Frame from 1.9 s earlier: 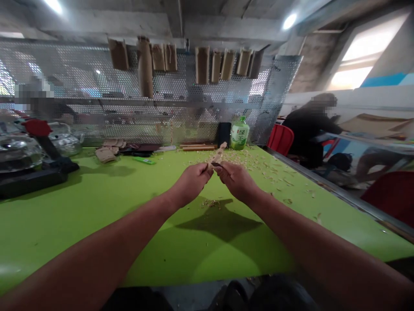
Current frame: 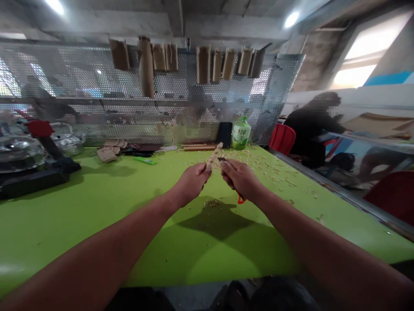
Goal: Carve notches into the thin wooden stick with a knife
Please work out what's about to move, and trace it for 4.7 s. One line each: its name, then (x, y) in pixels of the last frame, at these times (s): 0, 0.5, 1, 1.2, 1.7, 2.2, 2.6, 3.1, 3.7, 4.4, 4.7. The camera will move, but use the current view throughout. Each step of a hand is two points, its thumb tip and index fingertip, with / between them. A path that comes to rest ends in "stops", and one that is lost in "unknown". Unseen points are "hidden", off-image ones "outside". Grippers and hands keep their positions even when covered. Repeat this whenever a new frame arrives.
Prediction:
thin notched wooden stick: (210, 162) (203, 162) (209, 171) (210, 171) (214, 173) (215, 174) (215, 174) (212, 172) (210, 170) stops
orange and black utility knife: (231, 175) (229, 180) (226, 186) stops
left hand: (214, 170)/(211, 178) (206, 167)/(206, 168) (215, 182)/(209, 181) (216, 183)/(208, 183) (219, 184)/(210, 185) (218, 184)/(209, 186) (219, 183)/(209, 186) (216, 178)/(203, 185) (216, 177)/(203, 183) (218, 175)/(205, 183) (217, 174)/(205, 182)
right hand: (221, 162)/(226, 176) (219, 176)/(215, 177) (215, 187)/(219, 193) (213, 188)/(218, 196) (212, 187)/(219, 196) (212, 186)/(221, 197) (213, 185)/(220, 196) (213, 192)/(213, 193) (214, 190)/(218, 195) (215, 191)/(218, 193) (216, 189)/(220, 192)

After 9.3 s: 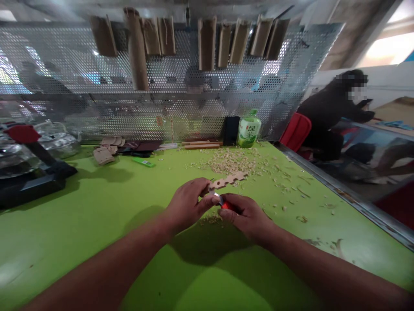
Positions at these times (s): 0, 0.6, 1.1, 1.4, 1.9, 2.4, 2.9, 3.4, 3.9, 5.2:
left hand: (220, 195)/(207, 197) (222, 194)/(206, 198) (220, 196)/(212, 195) (220, 197)/(210, 198) (222, 202)/(209, 199) (222, 203)/(207, 200) (224, 205)/(209, 201) (223, 200)/(207, 199) (221, 194)/(213, 195) (223, 203)/(211, 199)
right hand: (218, 210)/(219, 212) (219, 206)/(217, 203) (218, 210)/(223, 212) (218, 210)/(222, 213) (218, 210)/(223, 215) (218, 212)/(220, 213) (220, 211)/(217, 209) (219, 209)/(216, 204) (217, 205)/(219, 207) (219, 214)/(218, 211)

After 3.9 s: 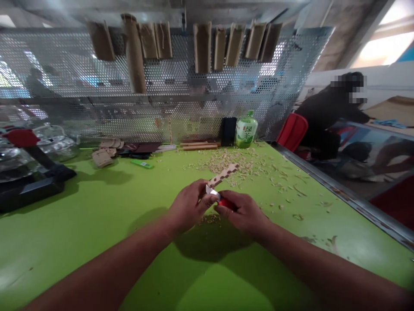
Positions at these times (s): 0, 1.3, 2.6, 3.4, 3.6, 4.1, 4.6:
thin notched wooden stick: (212, 183) (215, 187) (216, 186) (204, 181) (207, 182) (209, 184) (211, 186)
orange and black utility knife: (225, 202) (226, 207) (226, 205) (232, 189) (232, 188) (229, 192) (230, 202)
left hand: (218, 194)/(210, 195) (219, 202)/(208, 198) (220, 196)/(206, 199) (209, 191)/(210, 189) (212, 191)/(212, 191) (214, 194)/(213, 196) (215, 196)/(213, 200)
right hand: (215, 205)/(217, 207) (217, 213)/(215, 211) (216, 208)/(214, 204) (225, 190)/(223, 188) (225, 189)/(225, 194) (222, 192)/(229, 202) (220, 195)/(229, 206)

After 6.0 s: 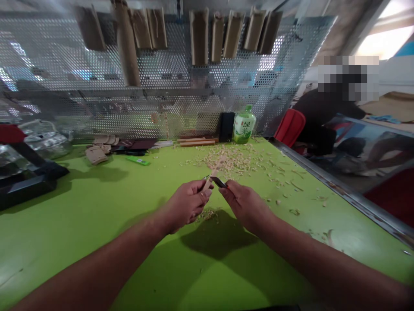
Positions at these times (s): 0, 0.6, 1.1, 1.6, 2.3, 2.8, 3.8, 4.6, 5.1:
left hand: (214, 191)/(217, 190) (209, 188)/(211, 189) (212, 188)/(209, 194) (212, 191)/(211, 196) (207, 188)/(205, 192) (211, 191)/(210, 190) (214, 194)/(214, 199) (211, 193)/(209, 196) (212, 198)/(216, 200)
right hand: (221, 189)/(228, 198) (221, 186)/(232, 196) (221, 187)/(231, 196) (220, 189)/(227, 196) (223, 182)/(231, 195) (220, 187)/(228, 196) (217, 191)/(228, 201) (213, 195)/(214, 197) (214, 189)/(222, 199)

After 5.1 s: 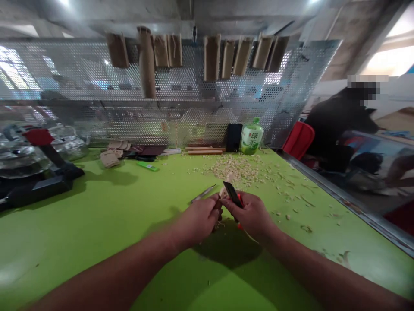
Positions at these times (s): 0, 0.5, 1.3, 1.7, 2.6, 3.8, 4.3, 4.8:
thin notched wooden stick: (223, 194) (222, 191) (211, 188) (210, 188) (214, 185) (214, 189) stops
orange and black utility knife: (236, 201) (236, 200) (240, 198) (239, 199) (238, 199) (237, 203) (233, 206) (227, 207)
left hand: (220, 208)/(223, 210) (220, 209)/(224, 204) (215, 193)/(215, 192) (213, 192)/(214, 188) (215, 189)/(217, 196) (219, 195)/(218, 191) (223, 204)/(217, 197) (219, 199)/(206, 204)
right hand: (222, 199)/(230, 209) (221, 199)/(225, 205) (225, 198)/(230, 203) (224, 199)/(227, 201) (228, 197)/(233, 207) (226, 199)/(221, 197) (229, 207)/(217, 194) (215, 209)/(212, 204)

